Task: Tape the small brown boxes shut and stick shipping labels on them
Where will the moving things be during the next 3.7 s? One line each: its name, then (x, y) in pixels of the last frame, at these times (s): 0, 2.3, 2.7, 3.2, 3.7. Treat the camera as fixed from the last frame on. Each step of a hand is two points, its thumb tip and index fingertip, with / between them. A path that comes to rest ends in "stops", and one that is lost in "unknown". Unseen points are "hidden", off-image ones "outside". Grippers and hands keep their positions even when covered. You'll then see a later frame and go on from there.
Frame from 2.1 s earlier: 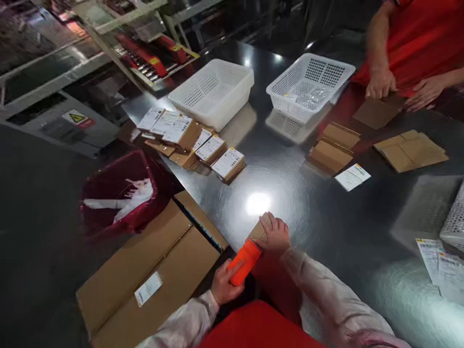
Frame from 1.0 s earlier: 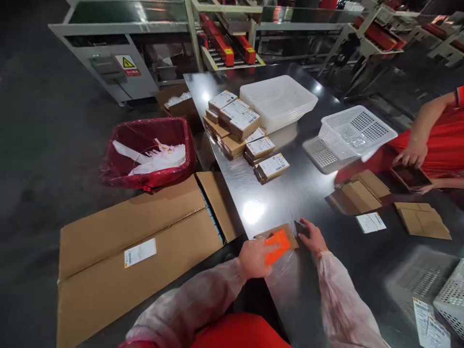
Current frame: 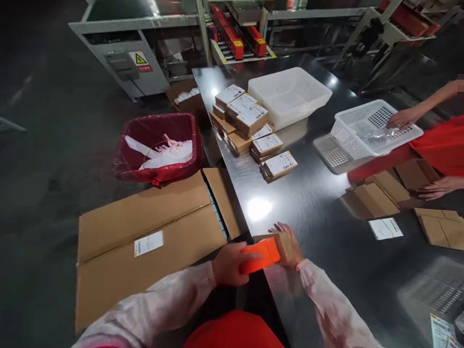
orange tape dispenser: (261, 254) hidden (239, 257) (257, 230) (262, 218)
small brown box: (279, 247) (272, 186) stops
small brown box: (373, 200) (273, 243) (270, 243) (268, 242) (271, 239)
left hand: (243, 275)/(258, 260) (251, 276)/(257, 237) (246, 276)/(257, 243) (262, 254)/(262, 232) (270, 257)/(271, 232)
right hand: (274, 261)/(277, 229) (271, 257)/(269, 259) (279, 236)/(284, 227) (282, 236)/(284, 228) (285, 233)/(283, 228)

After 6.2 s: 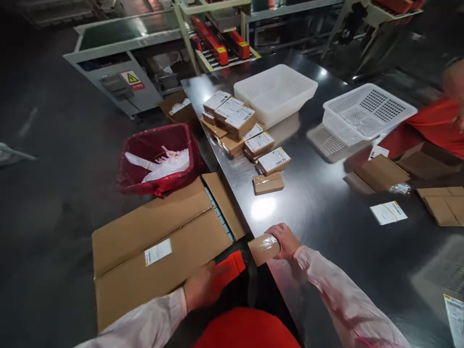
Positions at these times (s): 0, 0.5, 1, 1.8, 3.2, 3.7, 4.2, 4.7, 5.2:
orange tape dispenser: (228, 270) (242, 258) (272, 245) (247, 248) hidden hidden (248, 271) (282, 258) (266, 260)
small brown box: (264, 248) (264, 246) (292, 238) (264, 236) (278, 201) stops
small brown box: (381, 173) (381, 173) (381, 173) (381, 173) (376, 176) (293, 240) (288, 247) (284, 248) (283, 248)
left hand: (214, 288)/(227, 271) (236, 273)/(246, 256) (256, 263)/(270, 248) (237, 268)/(250, 249) unknown
right hand: (273, 255)/(266, 234) (272, 254)/(265, 232) (283, 253)/(281, 235) (272, 242)/(263, 225) (385, 162)/(395, 162) (295, 237)/(292, 226) (297, 241)/(294, 229) (294, 240)/(290, 230) (284, 245)/(292, 230)

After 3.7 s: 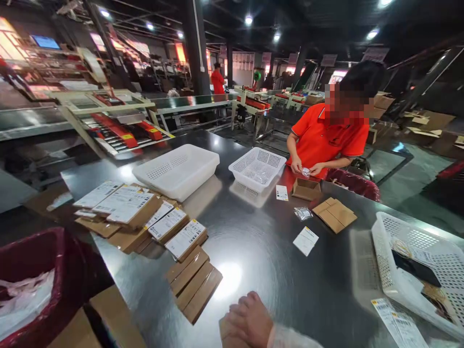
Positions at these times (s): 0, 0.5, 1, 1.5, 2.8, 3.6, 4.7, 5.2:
small brown box: (233, 333) outside outside outside outside outside outside (228, 306)
right hand: (230, 329)/(226, 312) (232, 337)/(227, 317) (229, 339)/(223, 321) outside/(224, 321) outside outside/(233, 340) outside/(216, 346) (283, 273)/(279, 273)

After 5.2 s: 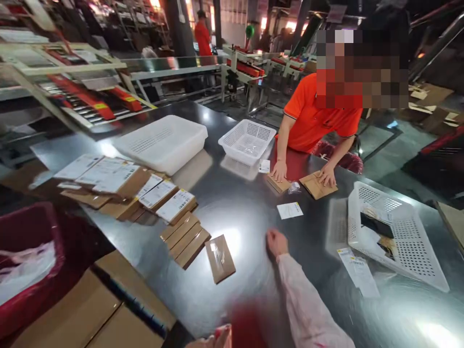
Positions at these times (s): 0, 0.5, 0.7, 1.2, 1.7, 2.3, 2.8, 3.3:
orange tape dispenser: (230, 321) (275, 296) (275, 292) stops
small brown box: (220, 258) (220, 258) (220, 258) (220, 258) (220, 258) (220, 258) (220, 258) (205, 253)
strip of white shipping labels: (289, 210) (287, 213) (296, 215) (348, 278) (303, 279) (225, 281) (139, 333) (163, 320)
right hand: (268, 231)/(266, 232) (291, 213)/(293, 212) (301, 216)/(299, 216) (347, 268)/(332, 264) unknown

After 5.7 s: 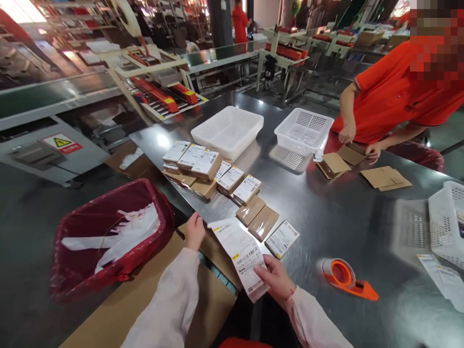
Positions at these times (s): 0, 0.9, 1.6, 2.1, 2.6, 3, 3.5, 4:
small brown box: (263, 222) (263, 222) (263, 222) (257, 225) (263, 210) stops
strip of white shipping labels: (243, 256) (250, 258) (246, 247) (209, 273) (239, 246) (275, 240) (253, 249) (257, 214)
left hand: (206, 210)/(210, 209) (259, 243)/(256, 242) (252, 236)/(252, 238) (204, 274)/(207, 277) (234, 234)/(239, 233) (269, 221)/(271, 213) (260, 229)/(256, 235) (245, 212)/(251, 221)
right hand: (254, 266)/(250, 265) (263, 230)/(264, 234) (272, 211)/(274, 213) (258, 217)/(265, 205) (246, 234)/(243, 229) (269, 240)/(269, 236) (260, 229)/(261, 231) (264, 203)/(265, 204)

